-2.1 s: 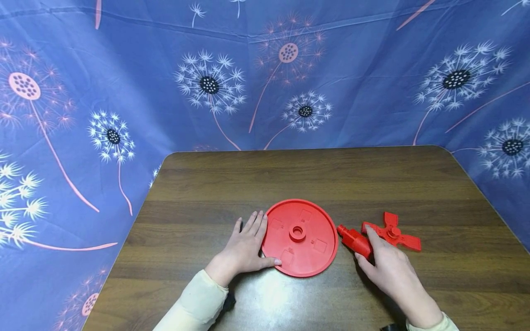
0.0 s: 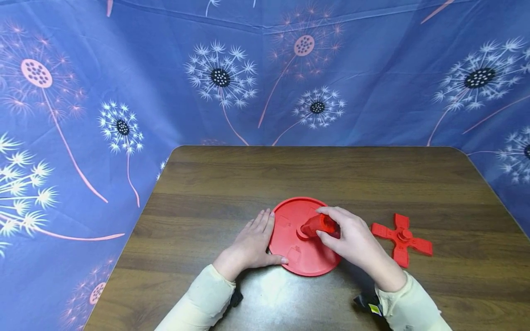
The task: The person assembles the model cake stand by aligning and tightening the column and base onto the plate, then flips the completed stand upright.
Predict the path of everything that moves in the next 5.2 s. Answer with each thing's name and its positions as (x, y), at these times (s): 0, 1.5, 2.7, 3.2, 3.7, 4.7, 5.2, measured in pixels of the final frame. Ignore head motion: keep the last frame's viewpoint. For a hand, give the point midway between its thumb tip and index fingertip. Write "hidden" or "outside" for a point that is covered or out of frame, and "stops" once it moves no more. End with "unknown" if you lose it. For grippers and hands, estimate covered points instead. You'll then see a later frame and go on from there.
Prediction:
red cylindrical column: (318, 226) (307, 224) stops
right hand: (324, 223) (311, 218) (315, 221) (314, 216) (313, 222) (313, 224) (316, 216)

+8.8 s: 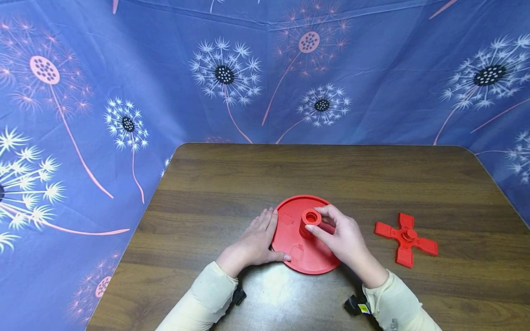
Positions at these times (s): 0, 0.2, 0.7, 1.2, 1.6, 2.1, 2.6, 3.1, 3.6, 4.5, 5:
right hand: (316, 222) (316, 222) (317, 222) (316, 217) (314, 220) (315, 220) (316, 220) (320, 221) (397, 221) (439, 251) (439, 248)

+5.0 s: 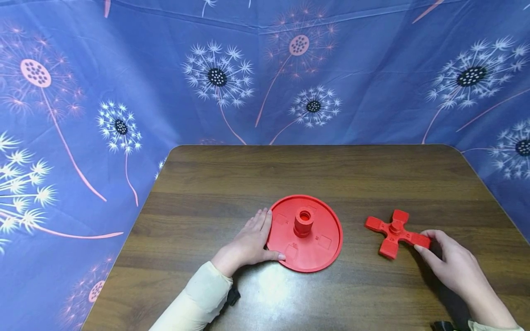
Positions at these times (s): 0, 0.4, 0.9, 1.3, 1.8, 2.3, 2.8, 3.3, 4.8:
red cross-shaped base: (395, 233) (395, 227) (384, 219) (359, 217) (332, 213) (319, 212) (303, 206) (300, 208) (305, 212)
right hand: (428, 243) (427, 231) (413, 221) (381, 215) (347, 208) (321, 204) (298, 207) (296, 216) (333, 202)

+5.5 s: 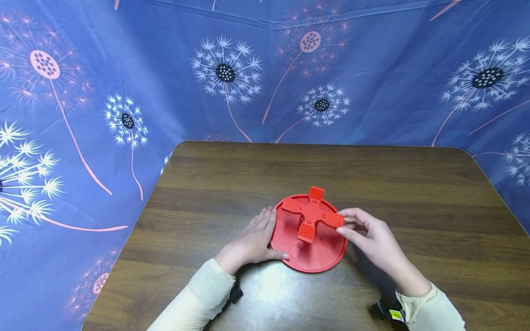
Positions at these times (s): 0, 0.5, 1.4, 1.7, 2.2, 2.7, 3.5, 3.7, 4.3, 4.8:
right hand: (344, 226) (326, 240) (327, 237) (349, 215) (346, 221) (336, 233) (313, 244) (313, 243) (346, 220) (339, 230)

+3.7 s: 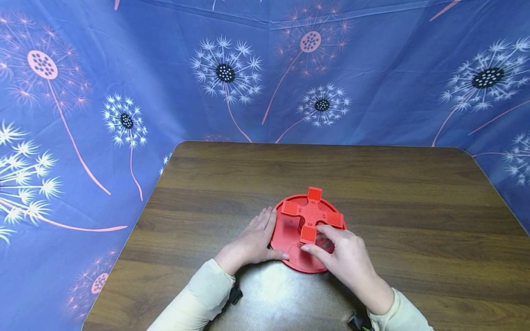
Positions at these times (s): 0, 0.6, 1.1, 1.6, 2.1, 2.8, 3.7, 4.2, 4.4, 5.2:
right hand: (314, 244) (347, 221) (340, 230) (326, 237) (315, 246) (343, 223) (332, 235) (318, 243) (314, 243) (348, 220)

